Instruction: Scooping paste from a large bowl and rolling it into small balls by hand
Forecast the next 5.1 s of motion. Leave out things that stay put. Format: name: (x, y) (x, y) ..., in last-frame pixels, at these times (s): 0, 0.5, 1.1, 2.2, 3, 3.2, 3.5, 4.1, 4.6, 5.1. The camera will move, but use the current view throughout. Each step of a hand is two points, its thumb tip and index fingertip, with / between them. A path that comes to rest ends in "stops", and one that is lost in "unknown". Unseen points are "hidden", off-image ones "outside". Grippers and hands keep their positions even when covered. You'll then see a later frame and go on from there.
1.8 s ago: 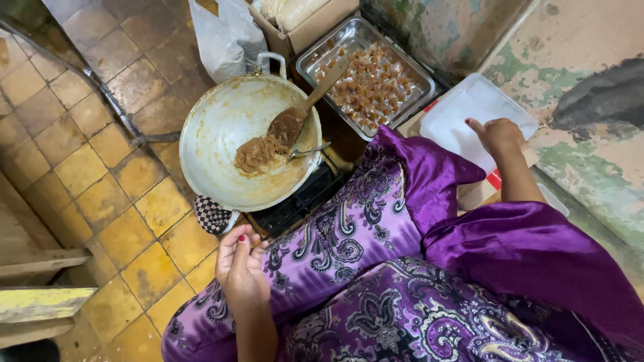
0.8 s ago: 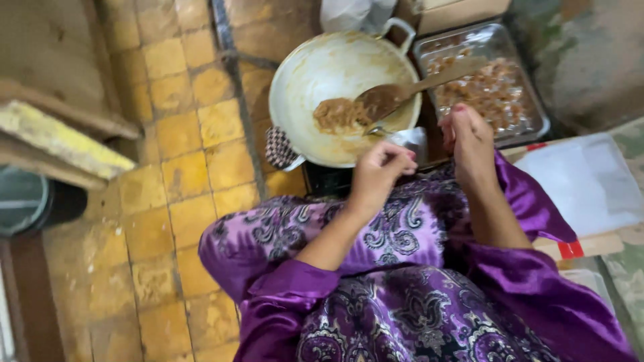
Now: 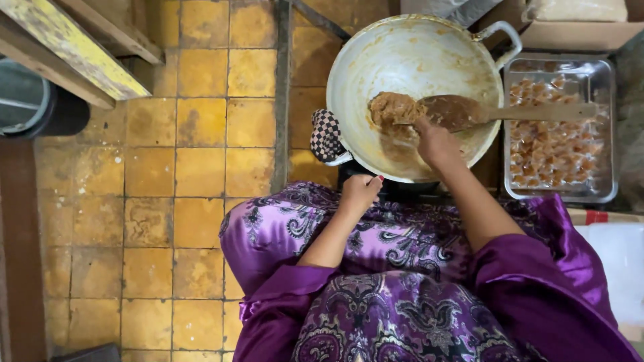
small metal spoon: (411, 138) (398, 133) (399, 134) (404, 133) (398, 136) (402, 138) (407, 136) (405, 138) (400, 139) (395, 141)
right hand: (424, 139)/(419, 130) (401, 144)/(399, 134) (398, 144)/(399, 136) (406, 143)/(402, 134) (399, 144)/(394, 134) (411, 144)/(400, 133) (412, 146)/(410, 139) (410, 145)/(409, 143) (404, 150)/(406, 140) (394, 154)/(397, 148)

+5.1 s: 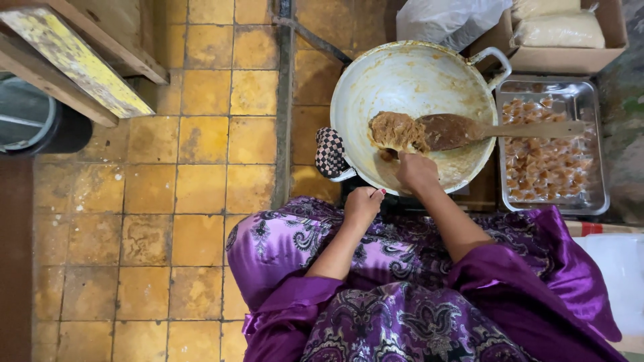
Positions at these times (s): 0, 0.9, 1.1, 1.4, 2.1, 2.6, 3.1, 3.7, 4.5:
small metal spoon: (396, 155) (451, 172) (446, 187) (459, 199) (462, 196) (462, 192) (486, 185) (477, 189) (463, 196)
small ball of brown paste: (385, 155) (427, 166) (429, 170) (445, 189) (443, 188) (417, 185) (416, 179) (415, 176) (448, 223)
small clear plastic wrapper: hidden (407, 172) (417, 184) (431, 195) (438, 196) (414, 180) (415, 179) (417, 177) (448, 223)
left hand: (382, 194)/(382, 199) (407, 185)/(402, 157) (421, 201)/(410, 160) (435, 220)/(420, 171) (434, 218)/(421, 174) (412, 198)/(399, 164) (410, 192)/(393, 158) (397, 179)/(397, 162) (426, 216)/(430, 207)
right hand: (397, 167)/(400, 162) (459, 198)/(458, 169) (457, 207)/(460, 179) (463, 214)/(476, 191) (462, 210)/(476, 192) (475, 204)/(474, 192) (494, 184)/(495, 169) (454, 176)/(433, 162) (469, 230)/(460, 218)

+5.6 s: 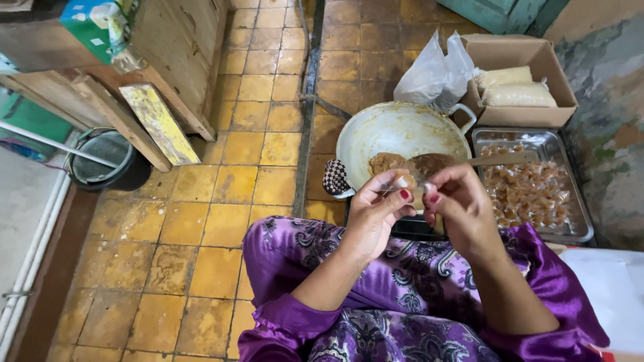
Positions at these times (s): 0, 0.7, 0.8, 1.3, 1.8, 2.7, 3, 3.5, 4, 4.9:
small ball of brown paste: (417, 196) (415, 180) (415, 181) (434, 194) (436, 197) (430, 184) (430, 194) (425, 167) (422, 160) (434, 167)
small clear plastic wrapper: (415, 192) (418, 177) (418, 178) (434, 193) (438, 197) (430, 185) (430, 194) (426, 171) (422, 161) (434, 167)
left hand: (406, 192)/(406, 170) (418, 183)/(415, 167) (419, 184)/(414, 168) (431, 198)/(434, 182) (433, 195)/(437, 182) (426, 180)/(430, 167) (422, 183)/(431, 175) (413, 157)/(415, 156) (408, 155)/(412, 147) (432, 171)/(428, 151)
right hand: (433, 199)/(437, 182) (431, 185)/(434, 185) (431, 186)/(435, 187) (447, 194)/(436, 166) (458, 191)/(412, 163) (432, 190)/(441, 178) (446, 181)/(442, 188) (437, 151)/(430, 157) (427, 170)/(430, 149) (446, 173)/(443, 163)

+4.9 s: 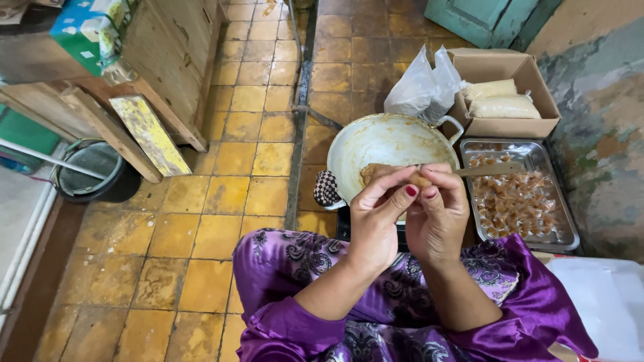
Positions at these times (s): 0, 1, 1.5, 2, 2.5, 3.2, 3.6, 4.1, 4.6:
small ball of brown paste: (419, 181) (417, 186) (421, 188) (432, 194) (432, 194) (431, 197) (427, 200) (429, 203) (428, 206)
small clear plastic wrapper: (419, 181) (417, 186) (421, 188) (432, 192) (432, 192) (431, 194) (427, 200) stops
left hand: (416, 185)/(412, 166) (410, 185)/(413, 172) (415, 191)/(413, 172) (427, 199)/(427, 182) (428, 197)/(429, 182) (427, 199)/(429, 187) (412, 189)/(403, 168) (425, 209)/(422, 196) (423, 211)/(424, 200)
right hand: (430, 187)/(427, 177) (442, 184)/(428, 166) (436, 188)/(433, 184) (441, 197)/(438, 190) (440, 198)/(437, 191) (439, 199)/(435, 194) (442, 190)/(425, 181) (436, 206)/(432, 198) (436, 210)/(431, 203)

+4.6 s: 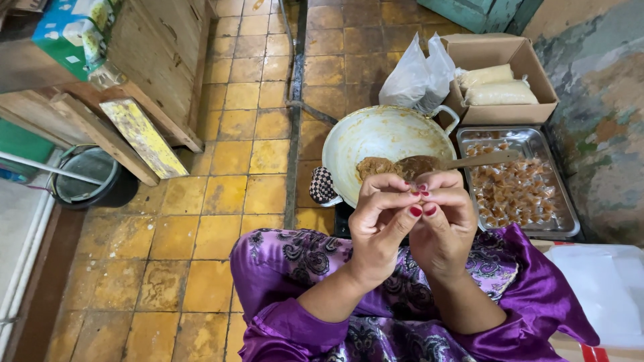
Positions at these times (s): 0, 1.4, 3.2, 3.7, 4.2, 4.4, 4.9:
left hand: (414, 207)/(415, 196) (323, 213)/(334, 209) unknown
right hand: (428, 206)/(423, 198) (555, 187)/(565, 172) (613, 259)/(617, 254) (632, 282)/(639, 280) (579, 300)/(603, 297) (598, 305)/(591, 302) (607, 302)/(606, 299)

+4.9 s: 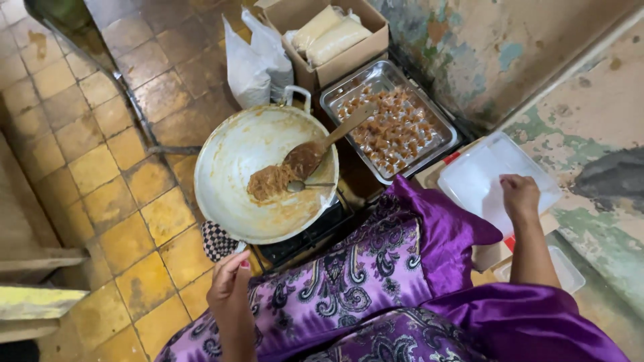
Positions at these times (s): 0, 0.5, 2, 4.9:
small metal spoon: (307, 186) (307, 186) (291, 186) (275, 196)
left hand: (245, 263)/(249, 253) (319, 231)/(326, 224) (294, 246)/(299, 249) outside
right hand: (502, 180)/(501, 177) (493, 174)/(481, 166) (306, 192)/(300, 185) (284, 217)/(285, 216)

